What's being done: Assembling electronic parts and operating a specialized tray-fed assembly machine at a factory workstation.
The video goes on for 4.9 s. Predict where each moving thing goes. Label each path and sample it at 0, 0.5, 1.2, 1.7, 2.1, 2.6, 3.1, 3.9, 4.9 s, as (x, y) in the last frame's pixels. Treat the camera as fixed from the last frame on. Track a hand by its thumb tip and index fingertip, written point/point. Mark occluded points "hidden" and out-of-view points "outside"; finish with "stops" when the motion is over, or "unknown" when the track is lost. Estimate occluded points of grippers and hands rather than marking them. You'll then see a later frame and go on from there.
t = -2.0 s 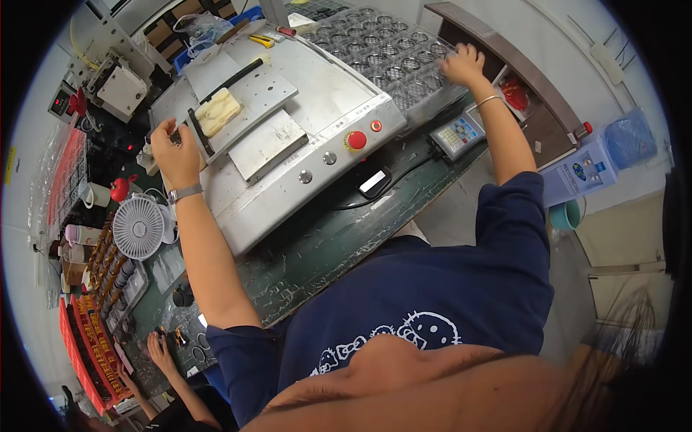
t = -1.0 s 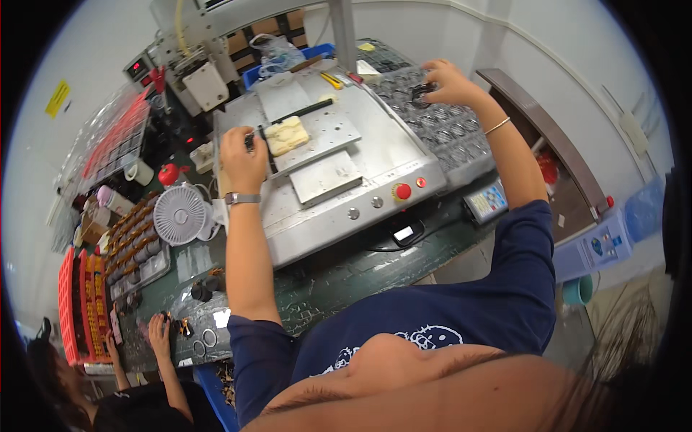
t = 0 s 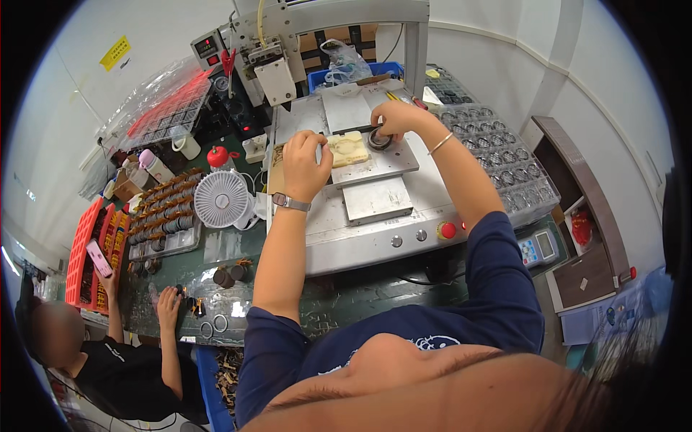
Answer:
stack of dark metal rings: (379, 138) (383, 136) (390, 128) (361, 161) (347, 152) (347, 156) (342, 159) (339, 155) (345, 153)
single metal ring: (319, 153) (333, 155) (343, 153) hidden hidden hidden hidden hidden hidden
left hand: (324, 148)/(321, 143) (338, 155)/(334, 151) (344, 156)/(341, 150) (373, 167)/(373, 152) (359, 153)/(361, 145) (356, 152)/(357, 147) (359, 160)/(353, 149) (361, 162)/(355, 150) (364, 163)/(355, 152)
right hand: (379, 139)/(375, 131) (386, 133)/(385, 128) (393, 120)/(385, 117) (358, 170)/(354, 158) (357, 163)/(337, 142) (348, 175)/(335, 139) (347, 172)/(329, 142) unknown

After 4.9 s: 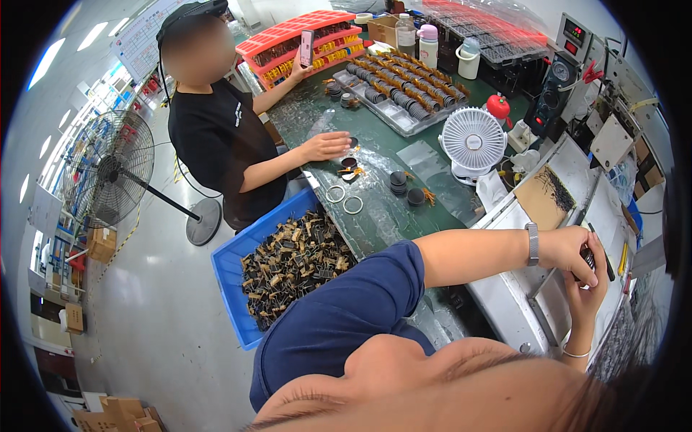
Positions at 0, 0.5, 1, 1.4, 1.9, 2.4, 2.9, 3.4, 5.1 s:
stack of dark metal rings: (587, 258) (587, 258) (587, 267) hidden hidden hidden hidden (571, 297) (553, 274)
left hand: (588, 287)/(592, 270) (590, 284)/(592, 272) (587, 301)/(595, 275) (579, 316)/(582, 299) (581, 309)/(581, 290) (578, 313)/(577, 299) (578, 318)/(577, 297) (563, 330)/(574, 310) (514, 305)/(531, 275)
right hand: (572, 267)/(592, 238) (573, 268)/(591, 238) (571, 273)/(590, 241) (558, 283)/(578, 259) (559, 287)/(577, 259) (560, 288)/(578, 260) (558, 291)/(580, 267) (570, 294)/(577, 276) (541, 279)/(560, 258)

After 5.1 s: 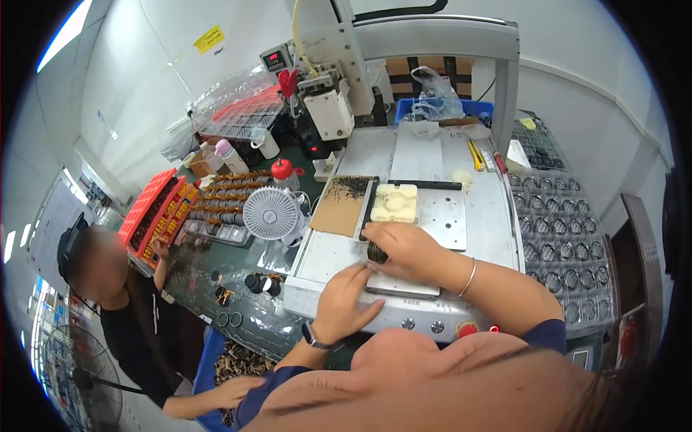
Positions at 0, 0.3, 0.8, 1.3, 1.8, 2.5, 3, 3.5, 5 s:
stack of dark metal rings: (376, 253) (375, 254) (373, 252) (372, 249) (373, 248) hidden hidden hidden (401, 212)
left hand: (377, 300)/(364, 269) (369, 309)/(361, 287) (366, 308)/(359, 287) (366, 307)/(359, 287) (364, 305)/(358, 289) (400, 217)/(378, 196) (305, 218)/(293, 209) (282, 230)/(276, 230) (397, 227)/(408, 210)
right hand: (373, 264)/(365, 237) (374, 264)/(368, 238) (370, 265)/(365, 238) (368, 265)/(367, 237) (369, 260)/(377, 240) (376, 264)/(370, 238) (383, 268)/(381, 237) (379, 265)/(377, 234) (387, 233)/(386, 192)

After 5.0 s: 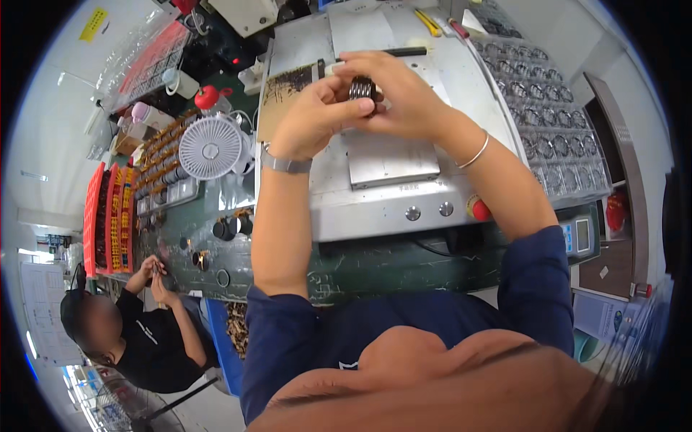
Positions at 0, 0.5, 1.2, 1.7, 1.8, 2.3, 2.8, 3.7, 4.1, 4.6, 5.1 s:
stack of dark metal rings: (363, 94) (359, 102) (352, 98) (356, 96) (356, 97) (361, 101) (375, 89) (396, 93) (403, 57) (397, 61) (392, 65)
left hand: (365, 112)/(370, 91) (357, 101)/(367, 93) (342, 95)/(363, 86) (338, 87)/(364, 90) (347, 91)/(365, 90) (362, 102)/(370, 85) (388, 102)/(387, 86) (404, 112)/(391, 82) (397, 104)/(362, 49) (398, 105)/(390, 81) (396, 111)/(392, 98)
right hand: (352, 123)/(339, 74) (357, 125)/(341, 75) (353, 130)/(351, 76) (350, 128)/(346, 71) (350, 128)/(343, 71) (356, 125)/(340, 80) (372, 108)/(358, 72) (402, 96)/(376, 73) (404, 76)/(393, 54) (411, 85)/(404, 65) (406, 85)/(405, 63)

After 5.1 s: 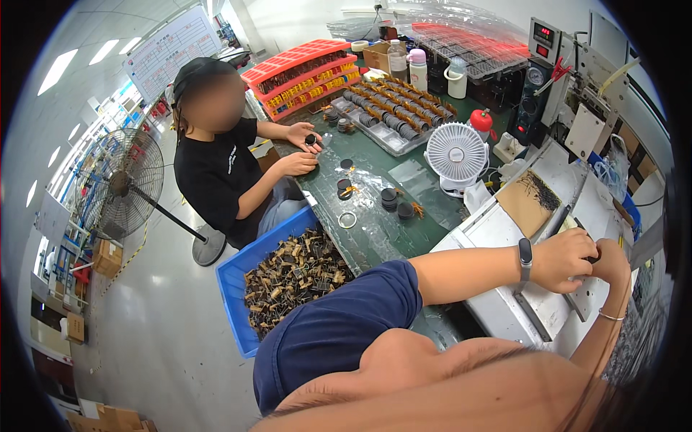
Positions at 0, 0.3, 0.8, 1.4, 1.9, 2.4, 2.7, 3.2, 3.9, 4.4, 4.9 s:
stack of dark metal rings: (594, 256) (594, 254) (593, 251) (593, 252) (592, 250) (590, 253) (594, 255) (595, 257) (573, 236) (570, 235) (567, 239)
left hand: (574, 283)/(581, 275) (573, 286)/(581, 276) (572, 287)/(579, 278) (569, 287)/(576, 280) (568, 289)/(573, 282) (567, 290)/(572, 283) (567, 290)/(572, 284) (563, 292)/(571, 283) (549, 306)/(576, 280) (548, 307)/(569, 287) (549, 306)/(571, 287)
right hand: (583, 273)/(595, 260) (582, 273)/(595, 263) (582, 266)/(591, 252) (582, 267)/(590, 256) (581, 263)/(590, 255) (581, 263)/(591, 256) (586, 269)/(595, 257) (591, 274)/(598, 256) (568, 248)/(571, 227) (566, 247)/(573, 229) (566, 250)/(571, 240)

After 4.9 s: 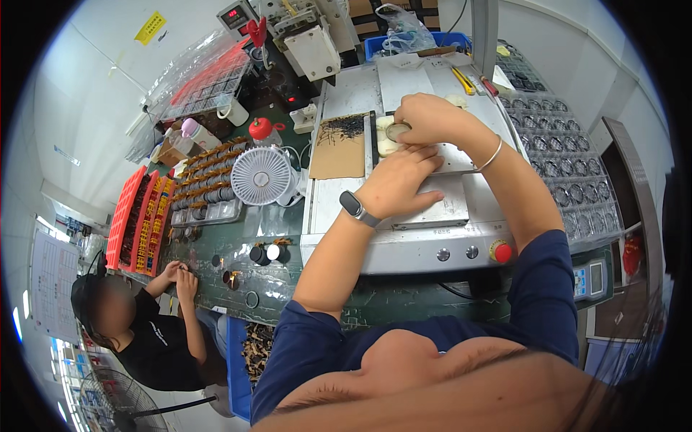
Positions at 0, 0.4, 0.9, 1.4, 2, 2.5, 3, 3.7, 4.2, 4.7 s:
left hand: (436, 196)/(438, 160) (436, 197)/(435, 167) (442, 194)/(441, 165) (444, 179)/(433, 153) (443, 174)/(422, 144) (443, 170)/(422, 141) (438, 160)/(420, 144) (433, 160)/(416, 149) (432, 161)/(418, 151) (431, 158)/(415, 146)
right hand: (406, 140)/(404, 127) (404, 140)/(404, 129) (403, 131)/(411, 126) (404, 119)/(414, 120) (402, 116)/(415, 119) (399, 116)/(417, 120) (412, 126)/(409, 120) stops

